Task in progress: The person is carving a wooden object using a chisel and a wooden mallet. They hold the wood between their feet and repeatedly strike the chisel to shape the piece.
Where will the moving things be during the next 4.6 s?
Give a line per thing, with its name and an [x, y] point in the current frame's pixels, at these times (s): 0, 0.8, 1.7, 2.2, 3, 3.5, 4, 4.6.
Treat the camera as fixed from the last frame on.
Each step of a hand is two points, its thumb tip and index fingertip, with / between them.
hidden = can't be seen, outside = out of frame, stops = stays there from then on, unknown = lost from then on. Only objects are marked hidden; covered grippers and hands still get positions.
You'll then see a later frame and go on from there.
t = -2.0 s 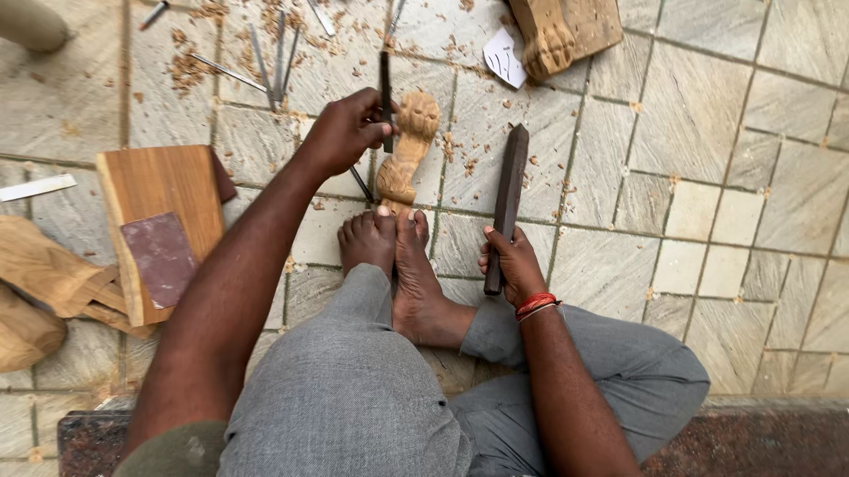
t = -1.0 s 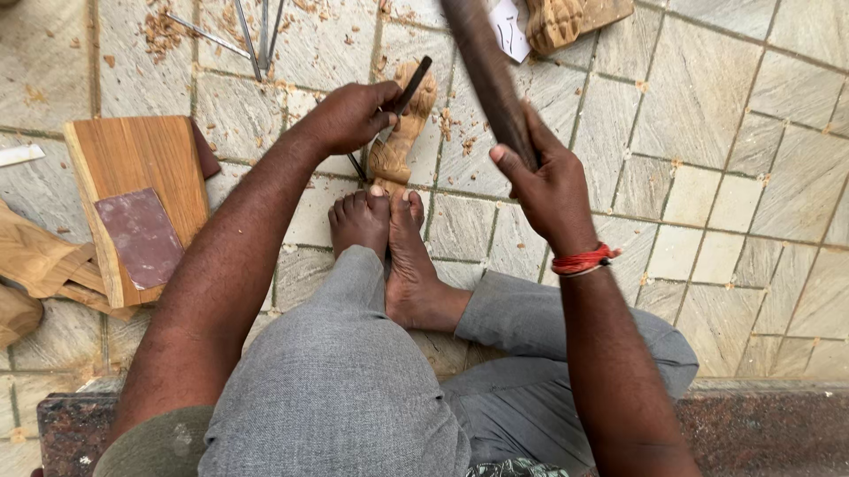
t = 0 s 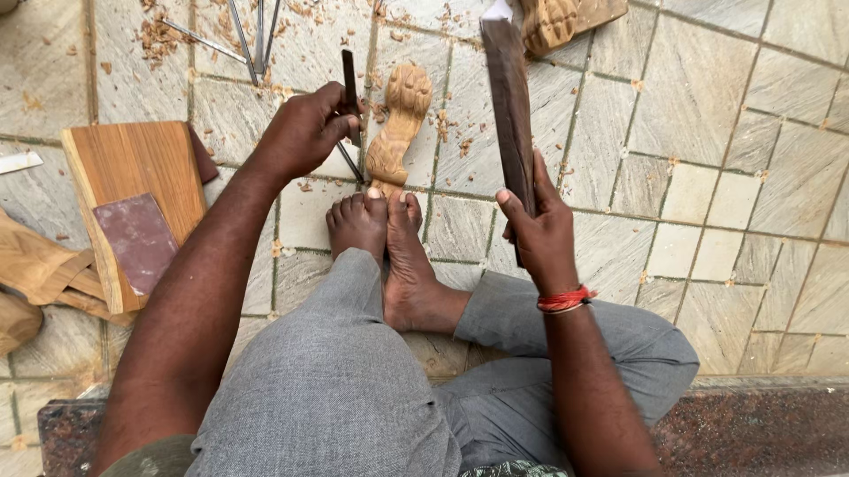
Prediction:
dark wooden mallet stick: [513, 133] [491, 203] [631, 270] stops
flat steel chisel: [352, 97] [310, 126] [273, 292] [274, 282] [281, 302] [267, 268] [312, 176] [340, 153]
carved wooden paw-shaped leg: [395, 131] [395, 131] [433, 185] [495, 137] [495, 137] [449, 124] [405, 201] [416, 193]
thin dark metal gouge: [346, 158] [346, 158] [346, 158] [346, 158] [378, 135] [381, 111] stops
left hand: [355, 126]/[355, 113] [331, 135]/[320, 123] [361, 217]/[349, 215] [357, 222]/[346, 220] [346, 257]/[339, 255] [276, 265]/[281, 260] [319, 173]/[319, 158] [351, 164]/[336, 158]
right hand: [498, 195]/[534, 153] [482, 228]/[512, 197] [393, 219]/[446, 180] [400, 161]/[409, 146] [415, 147]/[406, 128] [449, 179]/[469, 143] [447, 202]/[436, 163] [479, 176]/[479, 157]

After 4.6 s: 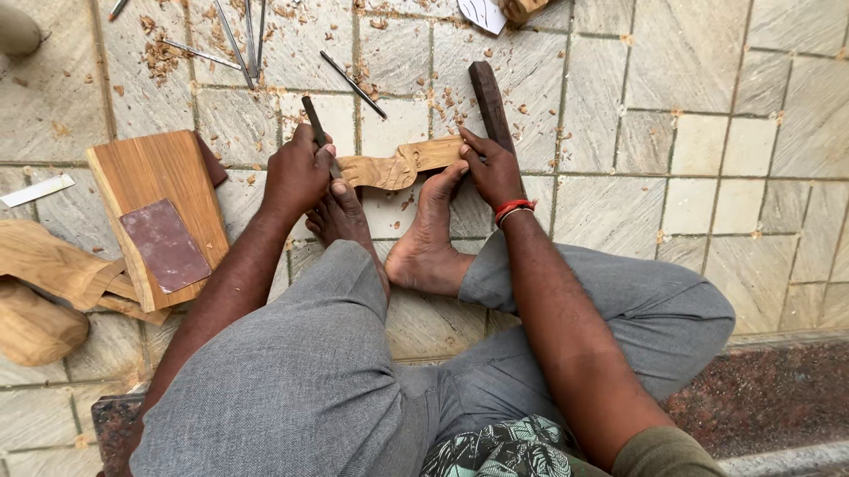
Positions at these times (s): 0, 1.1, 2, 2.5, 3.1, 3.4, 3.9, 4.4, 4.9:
dark wooden mallet stick: [496, 126] [521, 93] [501, 99] [505, 102] [491, 108] [490, 101] [459, 106] [337, 97] [379, 122]
flat steel chisel: [320, 136] [416, 118] [429, 125] [423, 120] [421, 119] [412, 113] [351, 150] [354, 152] [362, 153]
left hand: [330, 146]/[317, 142] [408, 146]/[403, 127] [412, 146]/[413, 132] [407, 143]/[405, 129] [405, 143]/[405, 131] [401, 139]/[400, 131] [367, 150]/[358, 149] [368, 152]/[359, 150] [374, 150]/[362, 147]
right hand: [462, 148]/[462, 129] [494, 137]/[531, 79] [484, 140]/[522, 82] [488, 147]/[523, 92] [481, 150]/[511, 91] [486, 150]/[513, 92] [452, 150]/[471, 87] [368, 147]/[352, 65] [399, 135]/[350, 90]

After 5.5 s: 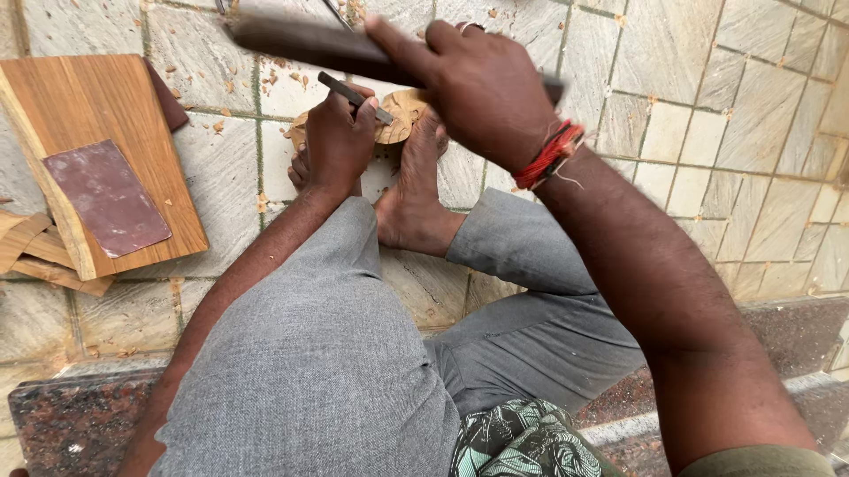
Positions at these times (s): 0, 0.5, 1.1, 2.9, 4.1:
dark wooden mallet stick: [385, 58] [408, 66] [408, 51] [420, 49] [388, 76]
flat steel chisel: [356, 99] [362, 99] [356, 86] [366, 86] [350, 114]
left hand: [374, 101]/[368, 98] [376, 102]/[369, 104] [372, 90]/[364, 86] [384, 92]/[370, 82] [364, 117]/[352, 116]
right hand: [414, 72]/[371, 11] [432, 79]/[380, 30] [436, 93]/[422, 17] [439, 61]/[421, 30] [407, 92]/[379, 44]

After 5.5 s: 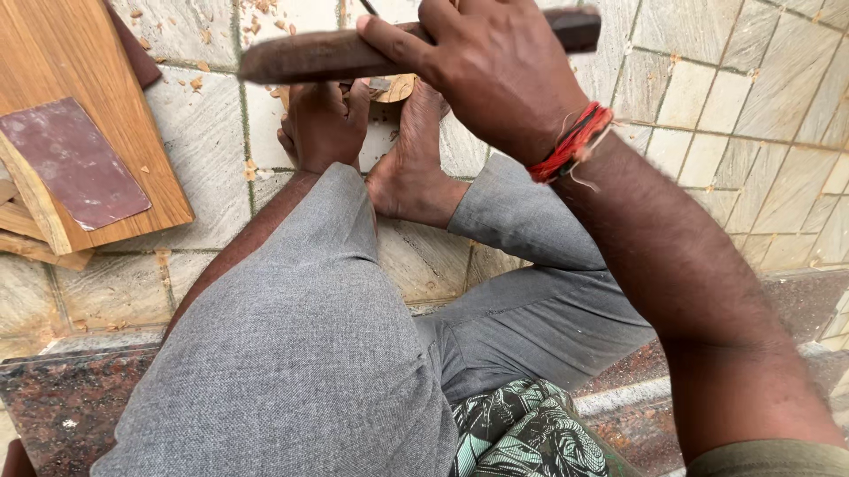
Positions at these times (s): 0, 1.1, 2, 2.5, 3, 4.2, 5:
dark wooden mallet stick: [411, 46] [522, 31] [527, 29] [496, 42] [514, 57] [529, 77] [492, 73]
flat steel chisel: [365, 83] [376, 41] [389, 52] [397, 50] [398, 55] [397, 50] [410, 51]
left hand: [365, 76]/[344, 68] [380, 51]/[370, 28] [391, 64]/[383, 40] [389, 66]/[392, 32] [388, 71]/[392, 39] [391, 62]/[396, 39] [388, 62]/[396, 45]
right hand: [418, 52]/[368, 5] [492, 49]/[500, 32] [490, 38]/[507, 27] [495, 66]/[513, 21] [488, 90]/[518, 21] [501, 105]/[541, 43] [483, 125]/[523, 55]

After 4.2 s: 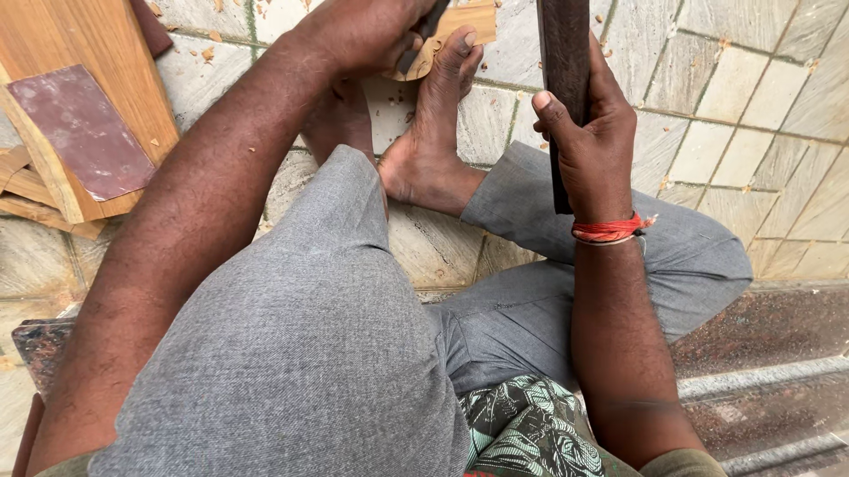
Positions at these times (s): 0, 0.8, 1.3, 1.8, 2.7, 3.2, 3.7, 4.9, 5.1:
dark wooden mallet stick: [565, 66] [524, 60] [557, 90] [557, 99] [555, 93] [435, 83] [463, 91] [488, 60] [537, 71]
flat steel chisel: [424, 29] [438, 30] [366, 7] [354, 52] [363, 65] hidden hidden [375, 39] [373, 45]
left hand: [417, 42]/[424, 17] [414, 41]/[424, 23] [367, 25]/[358, 3] [374, 53]/[375, 43] [381, 63]/[378, 55] [393, 79]/[381, 69] [405, 77]/[394, 63] [392, 56]/[379, 48] [392, 48]/[387, 35]
right hand: [532, 96]/[582, 29] [511, 116]/[561, 42] [536, 110]/[542, 92] [547, 104]/[543, 102] [502, 142]/[591, 62] [494, 127]/[489, 88] [496, 126]/[487, 81] [505, 119]/[537, 57] [509, 122]/[580, 59]

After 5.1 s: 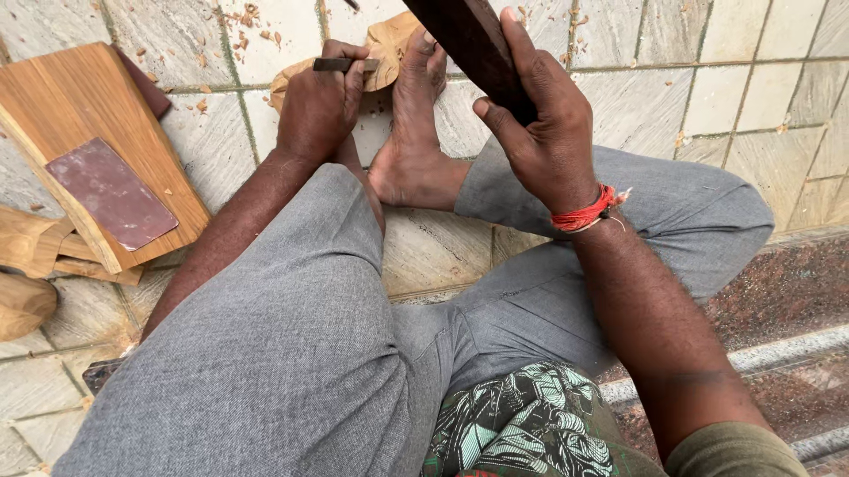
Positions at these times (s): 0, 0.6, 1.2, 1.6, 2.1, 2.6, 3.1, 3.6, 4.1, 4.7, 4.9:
dark wooden mallet stick: [480, 50] [460, 53] [410, 69] [528, 52] [355, 40] [364, 34] [441, 7] [561, 10] [545, 10] [544, 19] [551, 13]
flat steel chisel: [345, 64] [351, 68] [326, 59] [309, 52] [319, 56] [329, 60] [338, 63] outside [300, 61] [345, 8] outside
carved wooden paw-shaped leg: [375, 61] [375, 61] [375, 61] [375, 61] [375, 61] [375, 61] [375, 61] [375, 61] [358, 47] outside [337, 3]
left hand: [362, 62]/[357, 52] [376, 69]/[367, 58] [356, 53]/[355, 55] [333, 46]/[330, 41] [346, 61]/[347, 80] [350, 62]/[343, 89] [364, 62]/[362, 68] outside [330, 69]/[315, 49] [367, 40]/outside outside
right hand: [473, 106]/[513, 28] [471, 112]/[499, 40] [461, 105]/[442, 53] [497, 89]/[526, 27] [403, 73]/[388, 13] [387, 44]/[338, 4] [463, 44]/outside [542, 46]/[554, 45] [523, 53]/[554, 47] [535, 57]/[568, 34] [522, 62]/[552, 33]

